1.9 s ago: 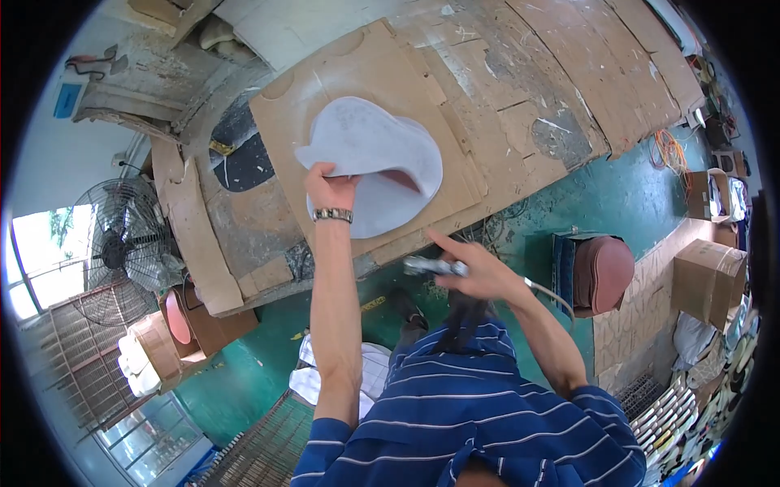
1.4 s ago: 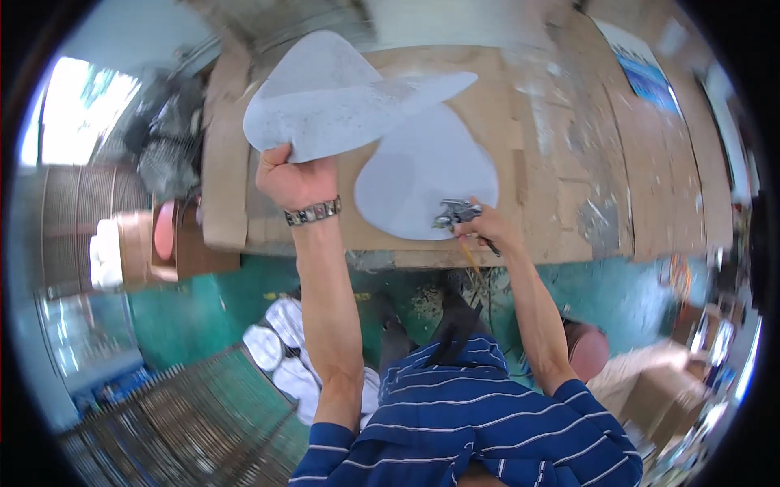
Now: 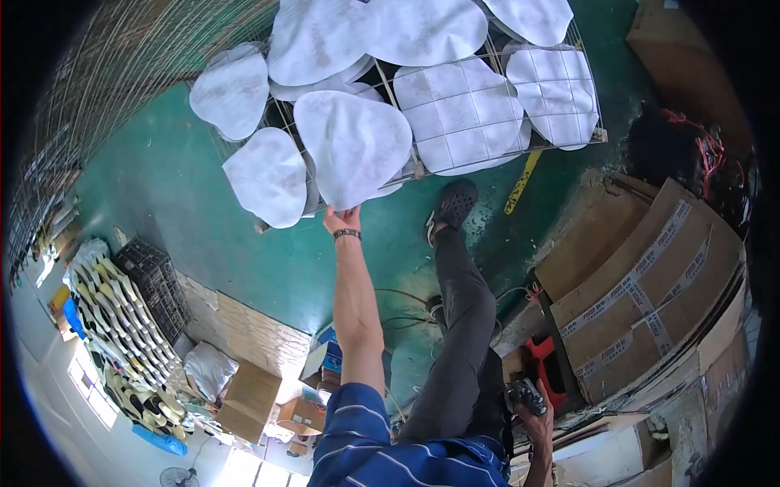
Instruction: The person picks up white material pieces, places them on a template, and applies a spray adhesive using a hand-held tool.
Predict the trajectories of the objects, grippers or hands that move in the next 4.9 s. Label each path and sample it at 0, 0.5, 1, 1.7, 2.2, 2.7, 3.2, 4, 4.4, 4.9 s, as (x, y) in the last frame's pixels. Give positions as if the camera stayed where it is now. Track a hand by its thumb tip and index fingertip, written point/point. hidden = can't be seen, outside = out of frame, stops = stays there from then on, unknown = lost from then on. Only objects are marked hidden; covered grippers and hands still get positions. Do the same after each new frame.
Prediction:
metal spray gun: (526, 397) (524, 454) outside outside outside outside outside outside outside outside
white rounded fabric piece: (351, 144) (371, 149) stops
left hand: (329, 205)/(335, 198) (456, 233)/(441, 215) (514, 307)/(518, 293) (552, 329)/(552, 319) (549, 331)/(549, 321) (556, 336)/(558, 325) (550, 332)/(551, 326) (545, 337)/(545, 329) (575, 375)/(580, 371) (603, 412)/(608, 408)
right hand: (522, 408)/(540, 381) (515, 462)/(536, 444) outside outside outside outside outside outside outside outside

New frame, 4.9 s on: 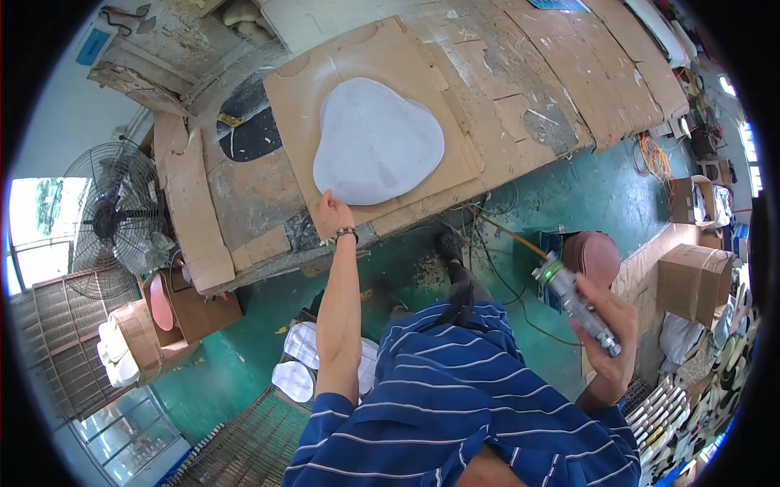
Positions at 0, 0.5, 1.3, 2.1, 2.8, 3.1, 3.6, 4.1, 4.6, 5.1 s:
metal spray gun: (578, 307) (556, 297) (418, 181) (416, 248) (392, 294) (401, 291) (416, 288) (520, 223) (523, 250) (549, 270)
white rounded fabric piece: (375, 144) (375, 144) (376, 98) (298, 389) (343, 377) (352, 366) (339, 361) stops
left hand: (334, 199)/(329, 192) (332, 201)/(321, 195) (323, 114)/(321, 97) (306, 388)/(295, 386) (372, 363)/(369, 362) (384, 357)/(386, 350) (369, 334)/(369, 337) (374, 331)/(375, 330) (350, 307)/(348, 306) (361, 319)/(361, 317)
right hand: (578, 331)/(572, 280) (557, 324)/(547, 276) (425, 199)/(422, 160) (421, 261)/(404, 226) (393, 308)/(388, 279) (403, 305)/(400, 278) (424, 300)/(409, 277) (519, 250)/(516, 201) (522, 272)/(523, 223) (546, 285)/(545, 238)

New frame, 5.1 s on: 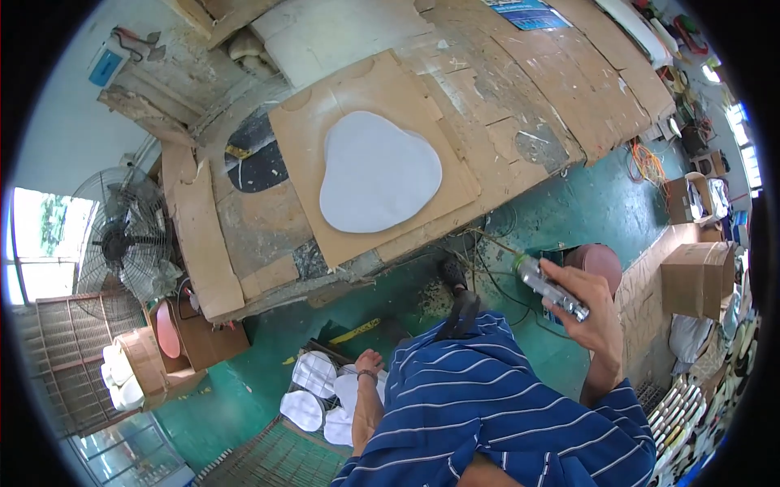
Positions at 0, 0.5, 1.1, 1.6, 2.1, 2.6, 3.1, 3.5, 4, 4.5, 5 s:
metal spray gun: (552, 289) (495, 257) (527, 253) (510, 283) (537, 277) (538, 280) (541, 329) (557, 311) (551, 261) (469, 243) (410, 199)
white rounded fabric piece: (378, 174) (378, 174) (378, 174) (378, 174) (378, 174) (378, 174) (378, 174) (378, 174) (384, 167) (390, 150) (329, 100)
left hand: (372, 348)/(371, 346) (367, 335)/(366, 333) (371, 339)/(370, 336) (374, 333)/(371, 329) (374, 338)/(373, 334) (362, 286)/(359, 280) (338, 222)/(331, 217) (344, 224)/(332, 218) (342, 224)/(331, 216) (338, 186)/(337, 185) (275, 134)/(271, 118)
right hand: (551, 303)/(547, 258) (509, 276)/(485, 228) (525, 266)/(523, 223) (516, 300)/(500, 252) (537, 290)/(533, 246) (539, 300)/(536, 250) (557, 338)/(547, 290) (553, 326)/(559, 281) (545, 278)/(547, 234) (477, 258)/(461, 221) (422, 210)/(417, 190)

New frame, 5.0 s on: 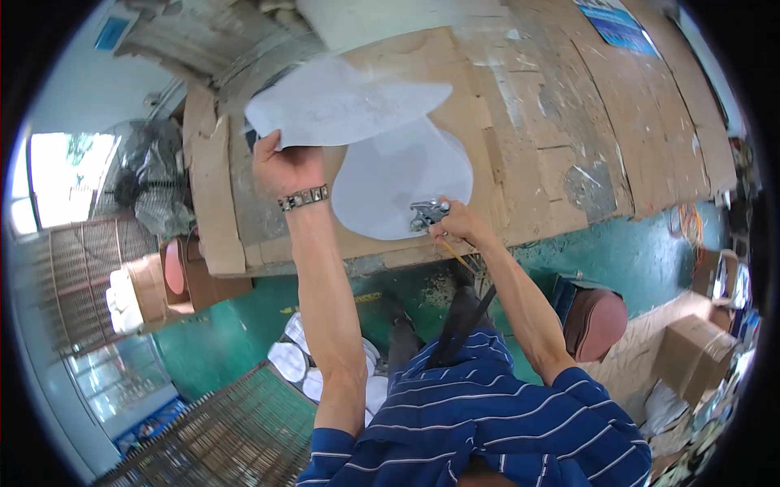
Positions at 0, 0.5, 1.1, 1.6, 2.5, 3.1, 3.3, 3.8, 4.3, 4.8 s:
metal spray gun: (429, 214) (425, 268) (399, 324) (407, 322) (387, 332) (381, 331) (380, 331) (379, 333) (382, 335) (399, 313)
white rounded fabric piece: (341, 107) (237, 335) (272, 347) (306, 332) (309, 329) (311, 328) (311, 328) (314, 333) stops
left hand: (275, 136)/(277, 112) (250, 340)/(237, 325) (283, 361)/(279, 353) (319, 358)/(320, 355) (322, 349)/(316, 351) (332, 351)/(330, 355) (332, 353)/(334, 357) (332, 356)/(327, 357) (329, 371)/(321, 373) (273, 432)/(266, 436)
right hand: (437, 233)/(440, 203) (421, 287)/(417, 240) (400, 334)/(394, 306) (406, 335)/(408, 310) (386, 341)/(389, 324) (380, 340)/(384, 326) (380, 340)/(382, 326) (378, 342)/(382, 328) (381, 345)/(384, 331) (401, 321)/(402, 307)

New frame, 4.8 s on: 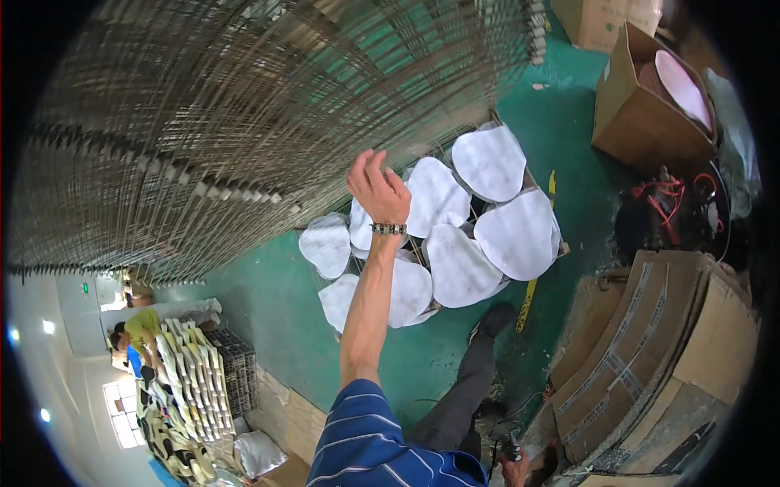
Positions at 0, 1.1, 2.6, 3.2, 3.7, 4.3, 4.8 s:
metal spray gun: (508, 448) outside outside outside outside outside outside
left hand: (391, 171)/(382, 153) (481, 392)/(475, 394) (526, 406)/(531, 402) (513, 396)/(518, 391) (526, 411)/(529, 404) (508, 398)/(512, 393) (554, 444)/(558, 441)
right hand: (501, 455)/(511, 448) outside outside outside outside outside outside

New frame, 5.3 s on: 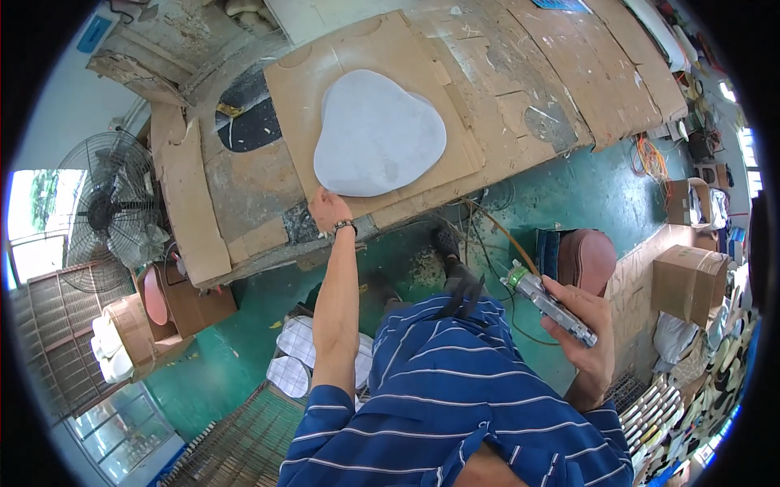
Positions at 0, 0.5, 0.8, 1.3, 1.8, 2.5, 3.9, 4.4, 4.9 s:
metal spray gun: (551, 307) (573, 298) (573, 286) (471, 247) (382, 217) (389, 206) (365, 311) (357, 325) (488, 250)
white rounded fabric piece: (377, 135) (377, 135) (377, 135) (367, 136) (373, 132) (258, 146) (287, 377) stops
left hand: (331, 194)/(322, 188) (336, 196)/(322, 189) (333, 191)/(323, 184) (320, 181)/(316, 180) (341, 168)/(344, 168) (219, 200)/(212, 172) (298, 402)/(299, 395) (349, 338)/(348, 336) (375, 355)/(382, 354)
right hand: (550, 318)/(555, 271) (570, 309)/(580, 265) (562, 303)/(573, 257) (478, 261)/(467, 229) (393, 226)/(370, 189) (400, 207)/(383, 171) (368, 320)/(356, 297) (362, 334)/(346, 314) (485, 271)/(484, 223)

